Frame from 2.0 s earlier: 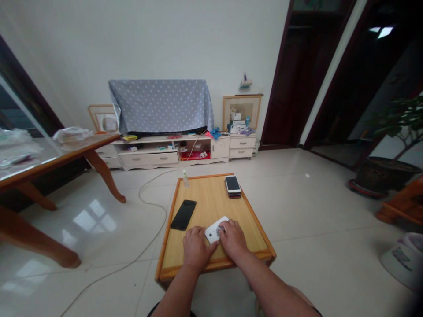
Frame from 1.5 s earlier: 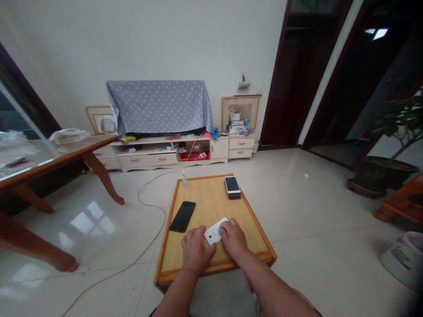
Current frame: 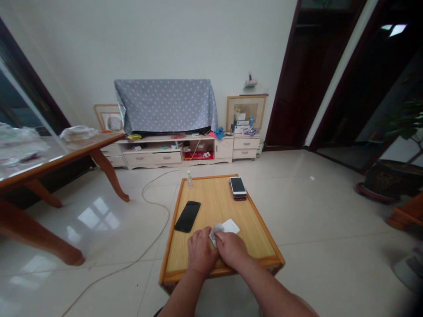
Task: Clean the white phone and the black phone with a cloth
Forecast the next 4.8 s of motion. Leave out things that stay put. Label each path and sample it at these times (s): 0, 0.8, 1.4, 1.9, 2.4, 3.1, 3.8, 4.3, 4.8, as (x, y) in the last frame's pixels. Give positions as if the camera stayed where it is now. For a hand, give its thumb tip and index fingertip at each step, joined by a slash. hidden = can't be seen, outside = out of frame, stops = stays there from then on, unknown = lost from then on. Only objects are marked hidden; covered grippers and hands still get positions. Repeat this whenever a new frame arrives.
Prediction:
gray cleaning cloth: (217, 232) (232, 222) (227, 229) (217, 240) hidden hidden hidden hidden (221, 247)
right hand: (219, 237)/(216, 238) (231, 231)/(227, 226) (224, 244)/(220, 231) (218, 250)/(215, 235) (219, 241)/(220, 228) (217, 236)/(218, 226) (224, 234)/(223, 227) (224, 239)/(224, 228) (223, 252)/(220, 238)

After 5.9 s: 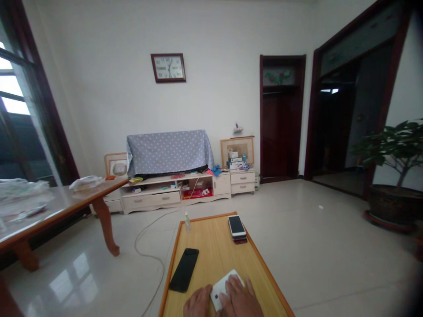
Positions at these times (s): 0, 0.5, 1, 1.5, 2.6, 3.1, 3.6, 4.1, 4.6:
gray cleaning cloth: hidden hidden hidden hidden (213, 297) (212, 298) (217, 302) (220, 301) (223, 298)
right hand: (222, 299)/(220, 287) (218, 302)/(215, 292) (216, 300)/(208, 292) (217, 294)/(210, 289) (214, 309)/(209, 293) (212, 309)/(208, 290) (214, 313)/(212, 293) (218, 315)/(215, 294) (220, 307)/(219, 288)

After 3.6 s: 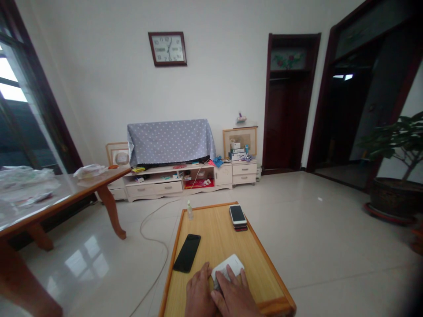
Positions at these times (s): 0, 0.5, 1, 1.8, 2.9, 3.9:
gray cleaning cloth: (218, 283) (220, 282) (223, 280) (227, 277) hidden hidden
left hand: (210, 291)/(208, 265) (211, 293)/(209, 266) (214, 291)/(212, 269) (215, 290)/(213, 269) (219, 286)/(217, 268) (214, 289)/(215, 268)
right hand: (215, 292)/(213, 275) (218, 294)/(216, 276) (221, 287)/(220, 270) (222, 289)/(224, 270) (230, 275)/(232, 259) (222, 289)/(219, 270)

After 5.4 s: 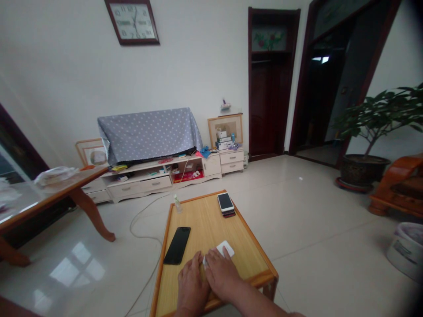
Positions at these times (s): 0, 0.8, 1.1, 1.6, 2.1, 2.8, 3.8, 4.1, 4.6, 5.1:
gray cleaning cloth: (206, 262) hidden hidden hidden hidden (225, 249) (226, 265) (227, 263) (228, 253) (228, 257)
left hand: (204, 273)/(200, 253) (205, 275)/(201, 255) (206, 276)/(202, 256) (207, 274)/(202, 255) (208, 274)/(203, 256) (208, 274)/(207, 259) (209, 272)/(210, 260) (209, 272)/(209, 260) (208, 270)/(209, 259) (205, 270)/(205, 259)
right hand: (209, 263)/(205, 254) (213, 265)/(214, 253) (216, 267)/(215, 257) (217, 267)/(218, 256) (217, 271)/(218, 257) (227, 253)/(223, 245) (226, 245)/(223, 245) (229, 242)/(227, 240) (229, 232)/(228, 230) (232, 250)/(232, 251)

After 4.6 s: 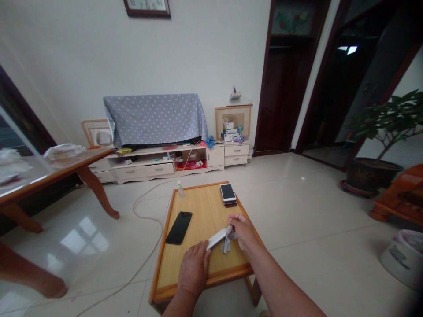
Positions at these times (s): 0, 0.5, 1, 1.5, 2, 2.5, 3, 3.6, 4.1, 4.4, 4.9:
gray cleaning cloth: (229, 240) (228, 243) (224, 234) (220, 236) (212, 243) (207, 245) (208, 244) (208, 244) (210, 243) (226, 233) (218, 240)
right hand: (231, 220)/(230, 218) (232, 237)/(232, 238) (227, 232)/(223, 233) (223, 233)/(220, 234) (213, 239)/(210, 243) (212, 242)/(209, 245) (213, 242)/(209, 244) (211, 244)/(208, 247) (214, 242)/(211, 244) (228, 227)/(225, 229) (219, 234)/(217, 237)

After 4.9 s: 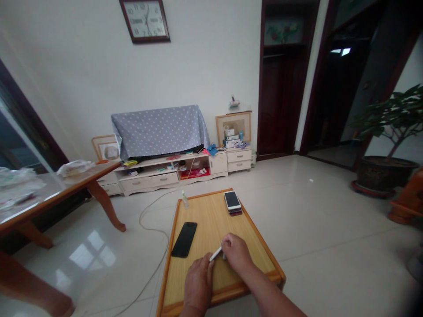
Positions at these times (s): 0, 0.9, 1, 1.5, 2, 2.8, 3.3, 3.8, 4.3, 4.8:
gray cleaning cloth: (224, 252) (221, 256) (224, 254) (225, 253) (226, 251) (228, 249) (227, 250) (230, 245) (228, 239) (225, 247)
right hand: (225, 246)/(222, 249) (223, 248)/(220, 252) (223, 247)/(221, 251) (226, 245)/(223, 249) (222, 250)/(220, 254) (229, 242)/(226, 245) (228, 243)/(225, 246) (230, 237)/(229, 239) (230, 231)/(227, 239) (224, 234)/(225, 244)

